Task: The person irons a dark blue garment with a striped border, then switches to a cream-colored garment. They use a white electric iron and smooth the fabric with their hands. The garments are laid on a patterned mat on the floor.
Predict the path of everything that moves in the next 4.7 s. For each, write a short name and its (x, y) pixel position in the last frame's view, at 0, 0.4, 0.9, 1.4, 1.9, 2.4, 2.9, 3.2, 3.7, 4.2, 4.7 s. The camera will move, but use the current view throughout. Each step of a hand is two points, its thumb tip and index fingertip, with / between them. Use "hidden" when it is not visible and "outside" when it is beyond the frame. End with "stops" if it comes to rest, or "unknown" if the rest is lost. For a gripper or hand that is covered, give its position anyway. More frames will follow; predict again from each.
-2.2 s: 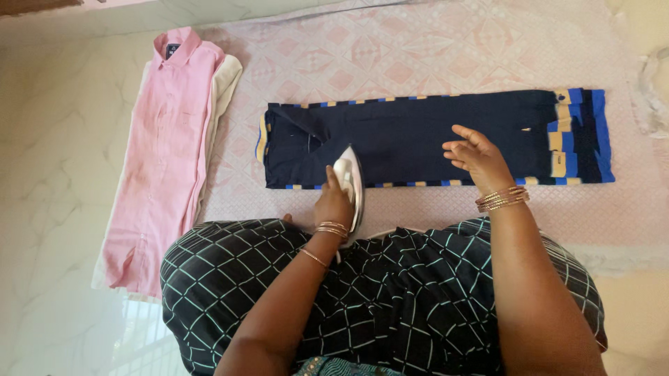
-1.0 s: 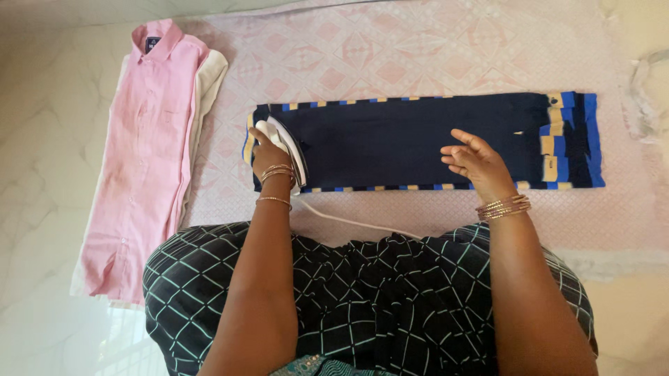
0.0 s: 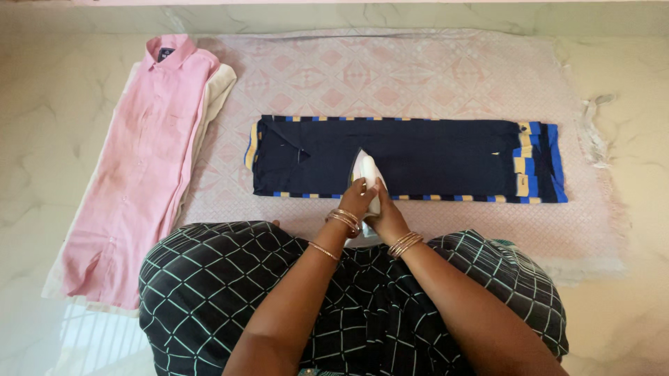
white electric iron: (365, 186) (376, 178) (368, 171) (397, 166) (414, 143) (450, 174) (470, 160) (482, 162) (523, 160) (560, 167) (579, 199)
left hand: (372, 184)/(364, 177) (342, 199)/(316, 178) (346, 200)/(318, 181) (345, 196)/(318, 179) (346, 196)/(319, 179) stops
right hand: (366, 217)/(379, 175) (380, 209)/(378, 168) (375, 184)/(382, 151) (409, 178)/(409, 145) (420, 146)/(427, 119) (460, 180)/(463, 153) (478, 162)/(486, 133) (491, 168)/(497, 139) (532, 163)/(549, 132) (569, 170)/(595, 143) (589, 199)/(625, 175)

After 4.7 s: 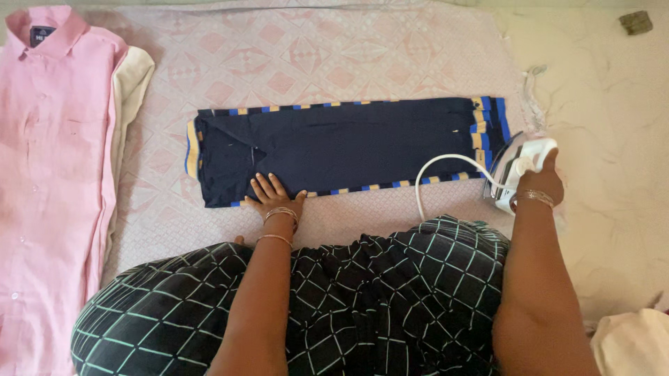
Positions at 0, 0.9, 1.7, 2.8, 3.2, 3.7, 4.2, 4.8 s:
white electric iron: (520, 170) (435, 135) (415, 145) (326, 159) (349, 161) (415, 157) (432, 140) (432, 140)
left hand: (304, 191)/(270, 174) (302, 190)/(268, 174) (303, 190)/(268, 174) (302, 192)/(268, 175) (303, 191)/(268, 175) (304, 191)/(270, 175) (303, 190)/(269, 173) (343, 238)/(322, 217)
right hand: (528, 170)/(556, 146) (440, 138)/(452, 106) (421, 148)/(429, 115) (346, 160)/(330, 135) (363, 161)/(356, 132) (426, 162)/(430, 129) (437, 139)/(447, 123) (558, 266)/(560, 256)

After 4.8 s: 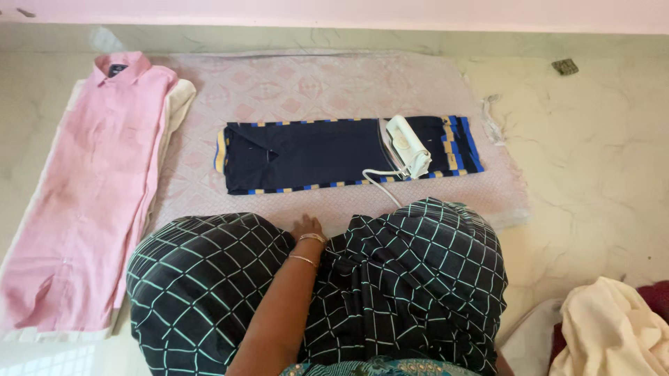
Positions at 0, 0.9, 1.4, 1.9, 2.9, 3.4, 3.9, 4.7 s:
white electric iron: (405, 147) (405, 147) (405, 147) (392, 160) (446, 168) (429, 157) (379, 167) (364, 170)
left hand: (329, 235)/(312, 218) (348, 265)/(345, 250) (356, 285)/(352, 273) (319, 214)/(309, 204) (318, 204)/(294, 182) stops
right hand: (506, 247)/(507, 240) (528, 318)/(525, 313) (520, 263)/(516, 261) (401, 174)/(417, 149) (450, 172)/(463, 148) (430, 171)/(443, 144) (389, 174)/(388, 148) (376, 177)/(373, 151)

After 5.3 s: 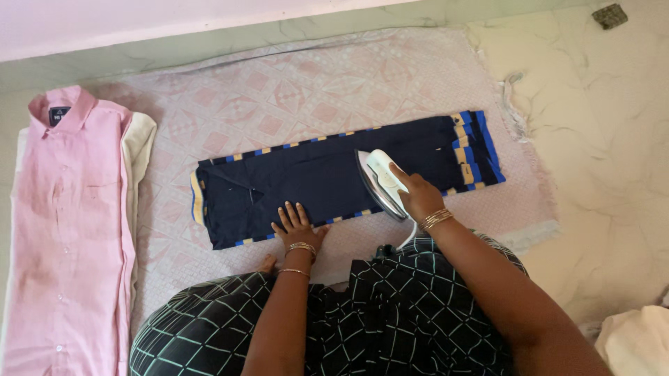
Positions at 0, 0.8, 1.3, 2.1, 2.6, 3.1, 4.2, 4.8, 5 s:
white electric iron: (385, 182) (400, 171) (379, 169) (303, 205) (283, 210) (253, 184) (289, 206) (225, 199) (215, 188)
left hand: (328, 225)/(297, 203) (328, 225)/(297, 204) (328, 232)/(295, 206) (257, 236)/(247, 233) (255, 235)/(243, 236) (250, 245)/(239, 242) (235, 243)/(225, 241) stops
right hand: (404, 192)/(396, 163) (414, 185)/(411, 155) (393, 181)/(388, 151) (327, 207)/(308, 187) (308, 209)/(288, 190) (277, 185)/(258, 163) (315, 208)/(298, 189) (250, 191)/(227, 175) (242, 184)/(220, 166)

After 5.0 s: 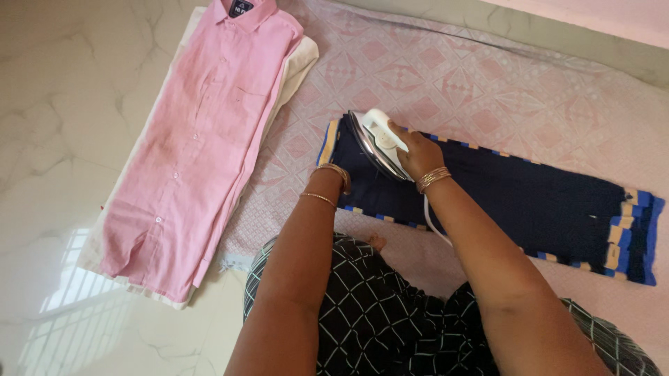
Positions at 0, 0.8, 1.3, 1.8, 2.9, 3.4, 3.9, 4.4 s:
white electric iron: (378, 143) (482, 189) (497, 213) (575, 235) (632, 237) (564, 211) (511, 202) (495, 199)
left hand: (348, 194)/(337, 189) (355, 192)/(346, 185) (425, 211)/(426, 179) (441, 217)/(420, 177) (450, 220)/(421, 174) (447, 219)/(417, 173) unknown
right hand: (400, 150)/(392, 123) (486, 201)/(503, 171) (514, 227)/(526, 197) (589, 252)/(610, 225) (640, 255)/outside (571, 230)/(582, 201) (529, 220)/(527, 192) (517, 215)/(515, 188)

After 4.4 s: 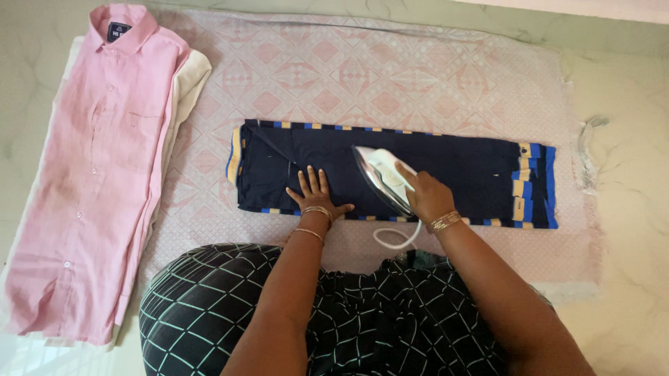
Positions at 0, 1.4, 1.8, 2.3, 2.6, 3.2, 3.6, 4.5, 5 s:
white electric iron: (386, 180) (532, 185) (546, 198) (540, 189) (438, 197) (513, 191) (482, 191) (382, 193) (350, 195)
left hand: (354, 209)/(320, 170) (357, 205)/(322, 167) (357, 205)/(322, 166) (358, 205)/(322, 168) (357, 206)/(321, 168) (357, 207)/(321, 169) (356, 207)/(320, 168) (352, 209)/(317, 170) (300, 234)/(293, 202)
right hand: (409, 191)/(398, 166) (538, 196)/(562, 170) (554, 210)/(584, 188) (544, 208)/(571, 184) (461, 210)/(460, 184) (522, 203)/(543, 176) (496, 202)/(505, 174) (408, 201)/(394, 178) (375, 201)/(360, 180)

